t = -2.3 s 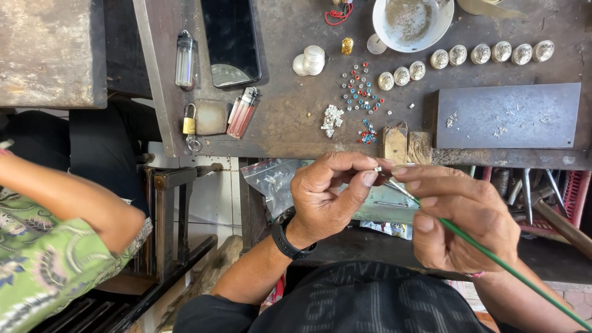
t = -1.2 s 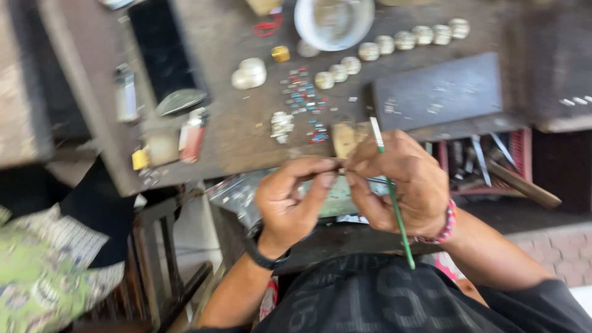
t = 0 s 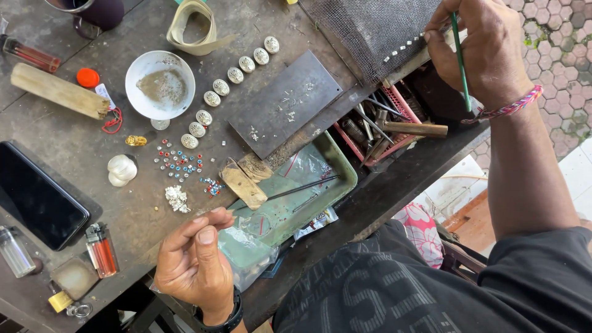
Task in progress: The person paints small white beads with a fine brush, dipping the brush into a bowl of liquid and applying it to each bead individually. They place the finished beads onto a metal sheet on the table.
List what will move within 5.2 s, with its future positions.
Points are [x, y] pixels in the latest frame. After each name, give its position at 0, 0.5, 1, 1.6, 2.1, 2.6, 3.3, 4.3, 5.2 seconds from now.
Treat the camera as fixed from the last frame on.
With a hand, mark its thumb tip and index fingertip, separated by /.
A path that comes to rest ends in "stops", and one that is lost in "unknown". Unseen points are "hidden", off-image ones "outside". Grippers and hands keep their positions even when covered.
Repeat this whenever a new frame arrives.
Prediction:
green-handled fine brush: [459, 51] [466, 49] [308, 158] [170, 217] [175, 226] [172, 233] [217, 236] [236, 224] [280, 242]
small white bead: hidden hidden hidden hidden hidden hidden [179, 232] [195, 225] [163, 236]
left hand: [206, 230]/[200, 222] [202, 233]/[196, 225] [93, 285]/[97, 277] [74, 295]/[81, 285] [74, 293]/[82, 283] [82, 285]/[89, 275] [174, 236]/[170, 229] [194, 230]/[177, 232] [160, 246]/[163, 237]
right hand: [435, 34]/[438, 26] [438, 28]/[439, 25] [270, 142]/[272, 134] [150, 206]/[141, 212] [160, 213]/[145, 220] [147, 221]/[152, 222] [191, 230]/[194, 231] [211, 222]/[218, 218] [232, 220]/[228, 214]

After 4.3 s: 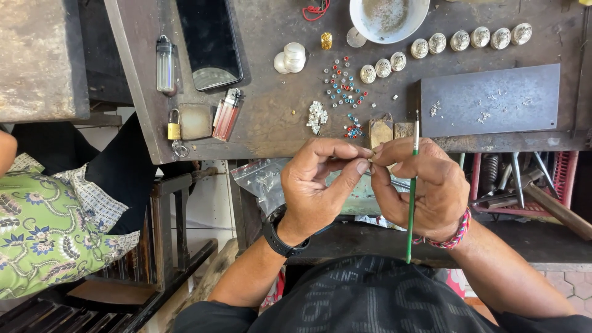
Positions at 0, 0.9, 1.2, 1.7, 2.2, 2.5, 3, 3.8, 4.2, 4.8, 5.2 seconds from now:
green-handled fine brush: [413, 187] [446, 233] [438, 238] [433, 239] [434, 241] [433, 240] [423, 200] [441, 196] outside outside outside
small white bead: [370, 161] [352, 152] [356, 155] [355, 158] [356, 158] [355, 159] [367, 165] [395, 163] outside outside outside
left hand: [365, 165]/[354, 155] [344, 159]/[347, 152] [347, 159]/[349, 154] [349, 160]/[349, 158] [349, 161]/[349, 158] [350, 162]/[349, 158] [358, 167]/[361, 161] [371, 172]/[372, 162] [375, 171]/[376, 161] [369, 165]/[365, 155] [370, 167]/[368, 156]
right hand: [376, 167]/[408, 171] [403, 179]/[401, 171] [388, 199]/[388, 182] [383, 198]/[385, 181] [385, 199]/[385, 186] [386, 202]/[387, 189] [393, 174]/[395, 163] [407, 166]/[431, 169] outside outside outside

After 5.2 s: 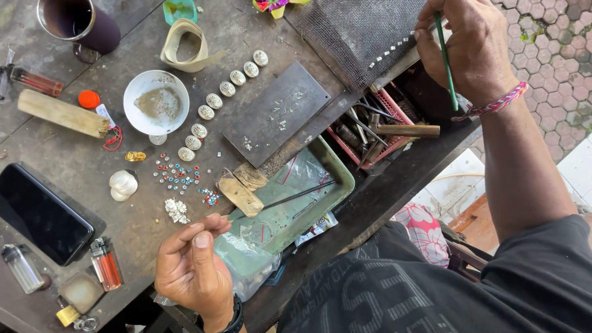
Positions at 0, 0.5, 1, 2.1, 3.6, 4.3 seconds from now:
green-handled fine brush: [444, 51] [443, 50] [460, 45] [200, 228] [167, 249] [199, 233]
left hand: [203, 236]/[198, 228] [202, 236]/[197, 229] [198, 240]/[193, 233] [87, 290]/[90, 281] [59, 306]/[69, 295] [137, 265]/[124, 263]
right hand: [425, 30]/[426, 24] [423, 27]/[424, 24] [437, 18]/[440, 11] [174, 218]/[168, 218] [146, 233]/[139, 239] [160, 236]/[159, 218]

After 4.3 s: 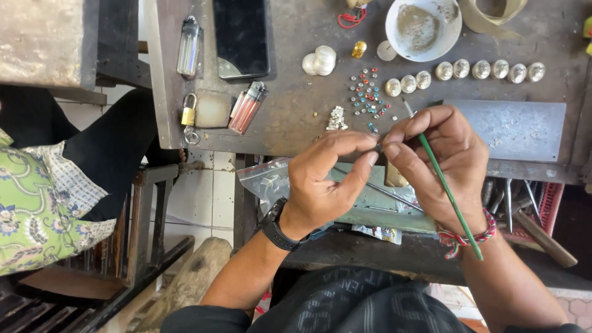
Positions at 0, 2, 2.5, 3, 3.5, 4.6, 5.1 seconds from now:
green-handled fine brush: [441, 178] hidden hidden hidden [494, 220] [499, 249] [499, 247]
small white bead: [379, 146] [381, 160] [382, 156] [385, 157] [384, 159] [394, 164] [395, 163]
left hand: [371, 154]/[370, 143] [377, 164]/[375, 155] [378, 161]/[376, 152] [379, 162]/[377, 157] [379, 165]/[376, 158] [386, 168]/[386, 161] [388, 167]/[386, 163]
right hand: [390, 145]/[413, 133] [498, 53]/[513, 50] unknown

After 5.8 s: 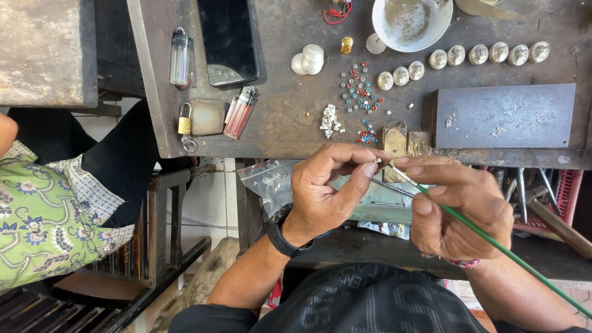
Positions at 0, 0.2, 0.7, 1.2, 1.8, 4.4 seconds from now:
green-handled fine brush: [488, 240] [487, 230] [478, 246] [481, 247] [434, 198] outside
small white bead: [377, 160] [378, 160] [378, 161] [379, 161] [388, 169] hidden
left hand: [372, 166]/[370, 160] [372, 166]/[372, 161] [374, 166]/[371, 163] [373, 167]/[370, 163] [378, 171]/[378, 166] [371, 156]/[360, 152]
right hand: [423, 199]/[433, 194] [428, 191]/[436, 179] [415, 205]/[426, 192] [420, 206]/[430, 193] [398, 168]/[412, 162] outside

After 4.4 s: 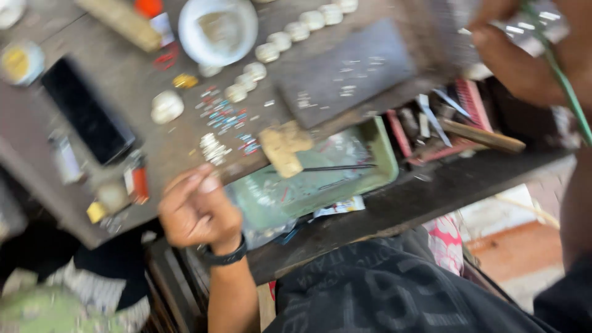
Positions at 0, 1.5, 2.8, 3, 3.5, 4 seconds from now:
green-handled fine brush: [553, 63] [229, 182] [258, 203] [267, 208] [283, 245] [275, 246]
small white bead: hidden hidden [223, 184] [210, 186] [204, 191] [210, 189]
left hand: [206, 178]/[198, 179] [167, 193]/[169, 189] [223, 188]/[223, 183] [209, 191]/[209, 183] [203, 196]/[200, 192] [210, 194]/[204, 191]
right hand: [470, 33]/[478, 24] [199, 167]/[196, 167] [233, 186]/[240, 196] [247, 193]/[236, 181] [242, 219]/[234, 205] [233, 220]/[228, 209]

